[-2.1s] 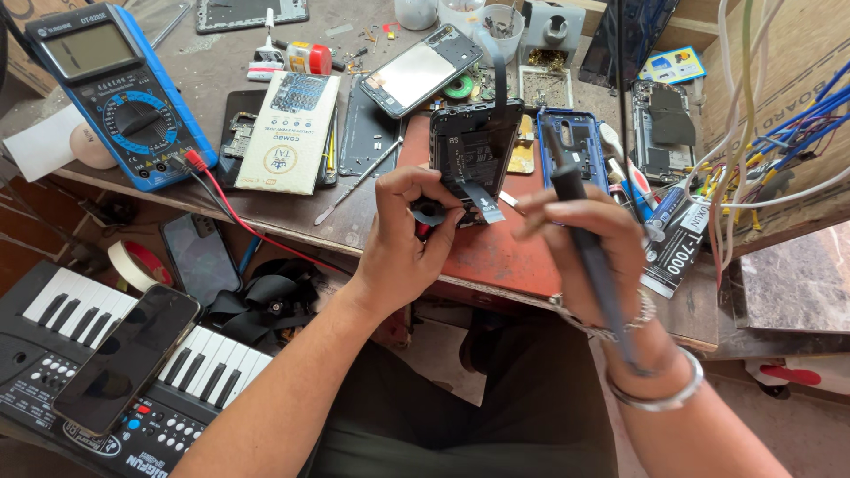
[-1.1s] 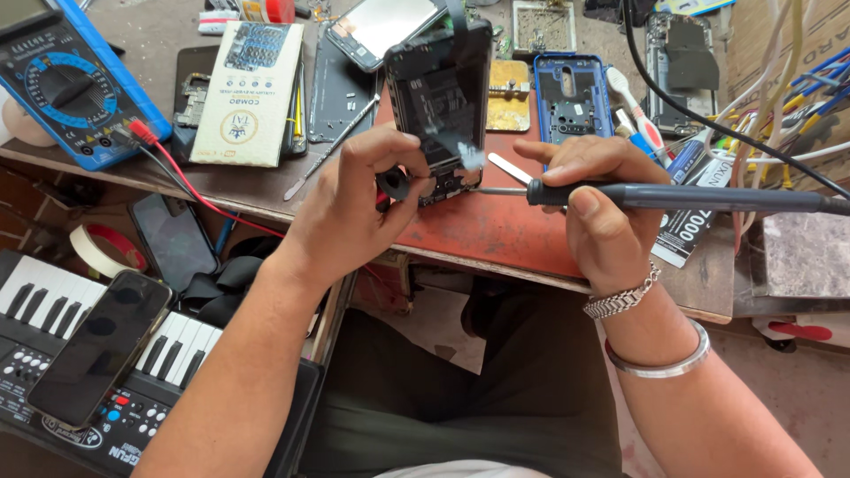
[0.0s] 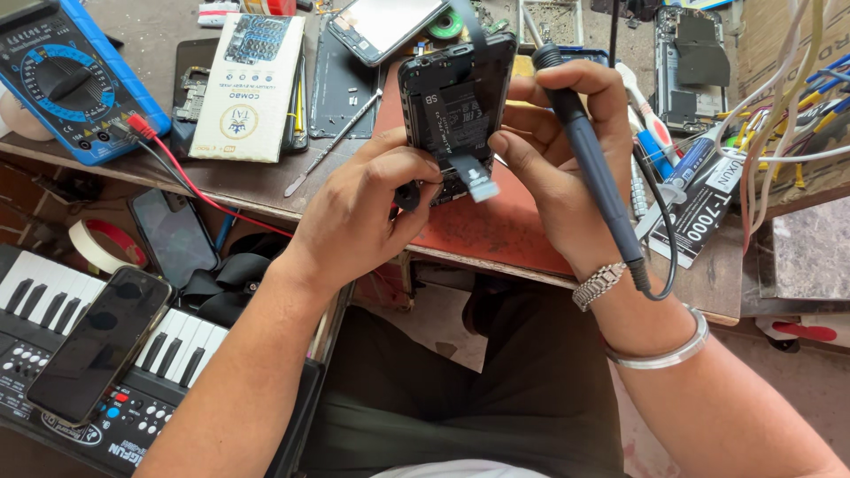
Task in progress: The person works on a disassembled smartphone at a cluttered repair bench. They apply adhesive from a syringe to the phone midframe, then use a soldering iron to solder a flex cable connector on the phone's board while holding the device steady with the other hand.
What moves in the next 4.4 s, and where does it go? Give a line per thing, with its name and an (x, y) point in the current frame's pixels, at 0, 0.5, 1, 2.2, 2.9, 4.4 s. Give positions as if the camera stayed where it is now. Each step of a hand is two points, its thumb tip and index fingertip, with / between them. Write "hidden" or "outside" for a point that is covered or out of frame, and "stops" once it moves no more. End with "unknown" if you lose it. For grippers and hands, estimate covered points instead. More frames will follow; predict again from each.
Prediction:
black disassembled phone with flex cables: (454, 113) (453, 123) (452, 117) (455, 119) (457, 120) (486, 128)
blue-grey soldering iron: (587, 153) (580, 169) (578, 166) (575, 169) (633, 179) (612, 43)
left hand: (434, 189)/(419, 161) (437, 193)/(422, 176) (431, 191)/(418, 172) (429, 191)/(422, 169) (428, 194)/(427, 173) (449, 197)/(455, 182)
right hand: (496, 140)/(547, 85) (495, 148)/(546, 113) (495, 148)/(548, 104) (495, 151)/(545, 118) (588, 153)/(606, 101) (545, 31)/(544, 20)

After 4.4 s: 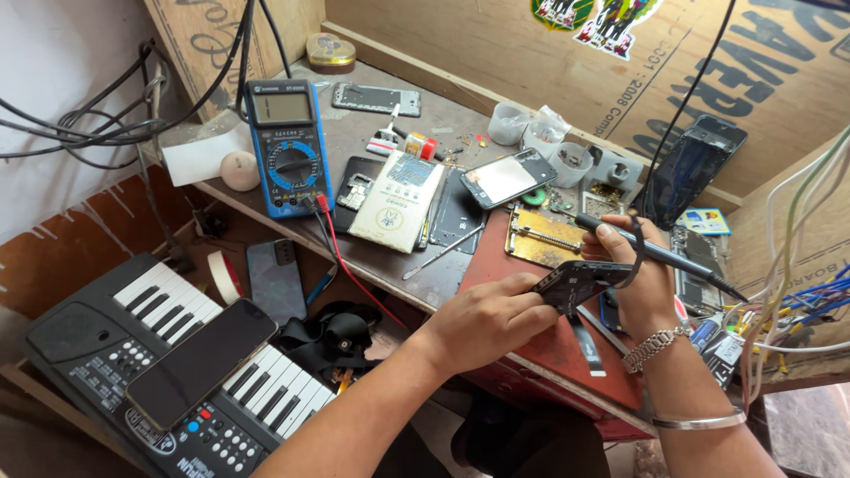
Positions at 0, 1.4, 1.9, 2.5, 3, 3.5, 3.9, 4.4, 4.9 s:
blue-grey soldering iron: (651, 250) (574, 214) (537, 178) (534, 172) (450, 171) (446, 183) (559, 150) (576, 206) (564, 209)
silver-backed phone display frame: (509, 178) (510, 179) (499, 181) (494, 169) (407, 184) (398, 193) (413, 197) stops
right hand: (605, 229)/(603, 221) (544, 214)/(539, 179) (522, 203)/(500, 163) (511, 197)/(501, 151) (426, 213)/(416, 162) (419, 217)/(407, 177) (532, 123)/(508, 118) (539, 199)/(532, 192) (533, 204)/(527, 193)

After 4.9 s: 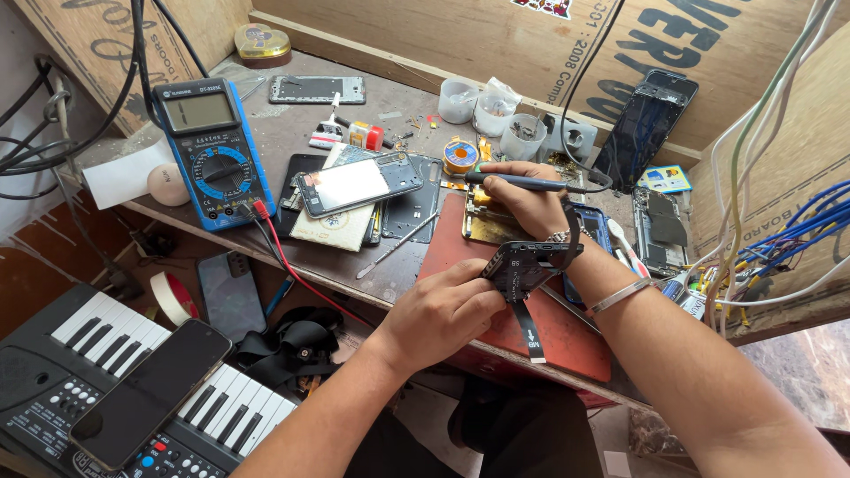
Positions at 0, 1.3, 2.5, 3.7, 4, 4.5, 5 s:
black disassembled phone with flex cables: (526, 266) (513, 255) (503, 259) stops
blue-grey soldering iron: (521, 182) (658, 295) (637, 380) (575, 324) (567, 336) (544, 342) (535, 341)
left hand: (493, 311)/(498, 298) (479, 302)/(489, 290) (481, 302)/(480, 297) (484, 303)/(487, 292) (483, 304)/(487, 293) (483, 311)/(485, 298) (485, 313)/(484, 300)
right hand: (488, 181)/(482, 170) (613, 260)/(612, 244) (570, 355)/(590, 335) (507, 303)/(574, 275) (504, 314)/(567, 301) (494, 311)/(543, 303) (495, 313)/(535, 305)

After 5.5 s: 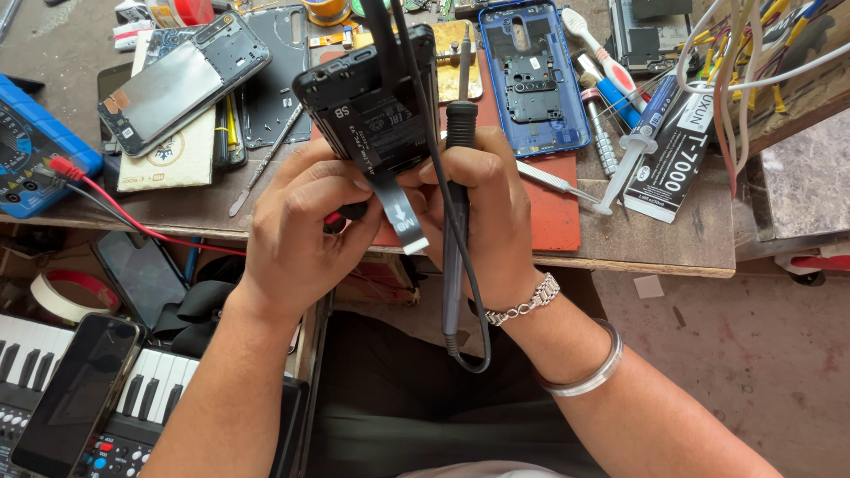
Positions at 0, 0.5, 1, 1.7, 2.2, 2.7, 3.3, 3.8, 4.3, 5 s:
black disassembled phone with flex cables: (375, 109) (377, 108) (370, 106) (373, 112) (369, 117) (368, 118) (376, 120) (389, 112) (401, 110) (399, 111)
blue-grey soldering iron: (456, 212) (465, 209) (483, 207) (499, 194) (497, 199) (503, 201) (501, 181) (503, 172) stops
small red and black screwdriver: (347, 212) (345, 214) (340, 211) (337, 210) (336, 210) (335, 211) (319, 220) (257, 201) (276, 187) (278, 187)
left hand: (387, 193)/(350, 182) (386, 193)/(350, 187) (384, 190)/(343, 181) (384, 192)/(343, 175) (384, 199)/(343, 176) (373, 202)/(344, 175) (361, 187)/(329, 189) (300, 182)/(259, 168) (281, 197)/(267, 154) (305, 185)/(264, 154)
right hand: (406, 185)/(440, 163) (414, 179)/(450, 162) (428, 169)/(470, 151) (424, 165)/(489, 134) (428, 170)/(487, 144) (426, 171)/(492, 149) (423, 166)/(480, 125) (430, 154)/(483, 107) (434, 155)/(485, 112) (429, 157)/(480, 121)

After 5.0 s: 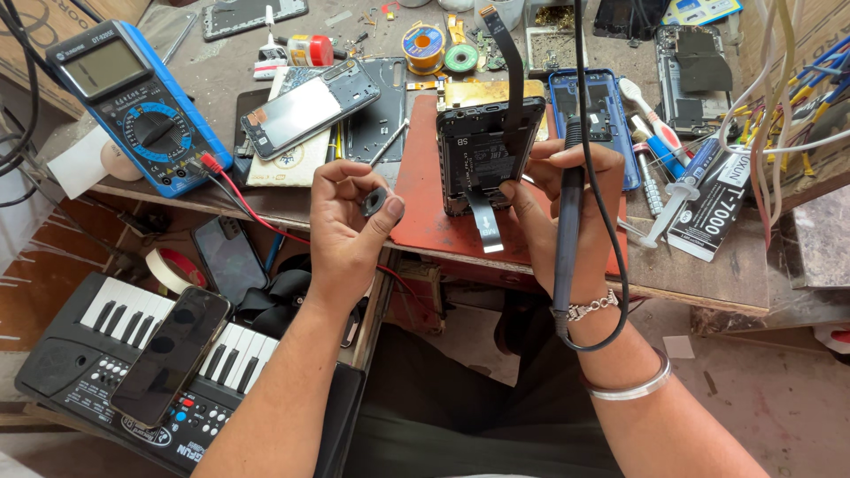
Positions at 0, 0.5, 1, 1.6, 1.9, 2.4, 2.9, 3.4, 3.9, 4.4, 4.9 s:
black disassembled phone with flex cables: (486, 151) (484, 151) (483, 152) (480, 151) (480, 152) (478, 152) (470, 152) (469, 161) (472, 161) (474, 162) (477, 155)
blue-grey soldering iron: (568, 210) (566, 212) (566, 213) (565, 213) (564, 214) (563, 214) (561, 218) (562, 224) (582, 237) (564, 220) (565, 216)
small red and black screwdriver: (376, 202) (374, 206) (371, 209) (385, 224) (365, 218) (393, 230) (426, 226) (427, 231) (428, 231) (424, 231) (405, 221)
left hand: (398, 203)/(370, 175) (406, 207)/(387, 170) (402, 197)/(401, 196) (385, 198)/(395, 202) (391, 200)/(401, 205) (430, 211)/(434, 206) (447, 216)/(461, 202) (453, 220)/(465, 206) (446, 221)/(465, 211) (449, 223)/(453, 199) (443, 228)/(412, 196)
right hand: (504, 191)/(555, 165) (504, 190)/(556, 159) (502, 189)/(552, 165) (501, 190)/(554, 159) (502, 190)/(553, 161) (501, 190)/(552, 160) (497, 194)/(547, 171) (498, 199)/(553, 172) (513, 206)/(582, 187) (496, 195)/(554, 163) (500, 189)/(554, 160)

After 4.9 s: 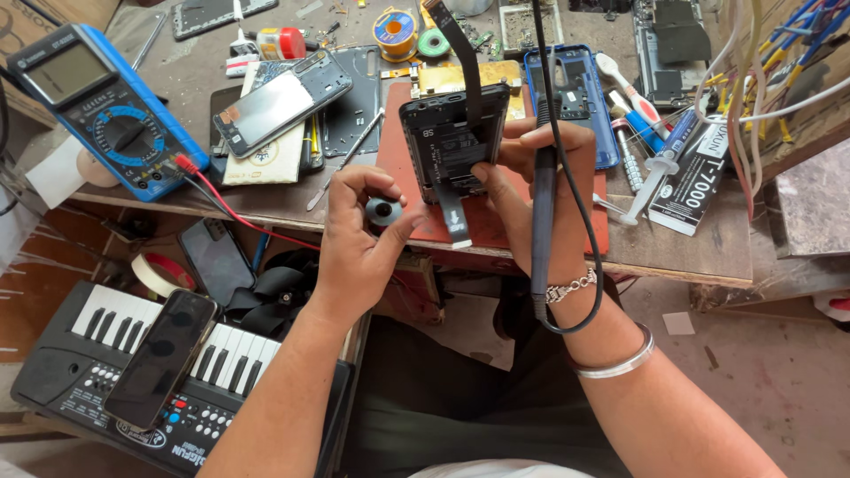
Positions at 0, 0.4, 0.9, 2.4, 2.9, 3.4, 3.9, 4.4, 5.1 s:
black disassembled phone with flex cables: (452, 139) (454, 142) (445, 143) (443, 151) stops
blue-grey soldering iron: (543, 197) (544, 199) (539, 197) (537, 206) (538, 206) (587, 216) (641, 240) (622, 203) (613, 204)
small red and black screwdriver: (382, 211) (394, 221) (385, 212) (403, 223) (406, 226) stops
left hand: (422, 215)/(388, 185) (417, 218)/(404, 207) (414, 208)/(386, 195) (423, 211)/(405, 206) (421, 211)/(406, 206) stops
right hand: (477, 173)/(528, 139) (479, 172)/(531, 141) (472, 175)/(523, 145) (472, 180)/(520, 160) (470, 179)/(522, 161) (548, 170)/(574, 133) (561, 218)/(543, 215) (530, 182)/(518, 186) (523, 188)/(513, 183)

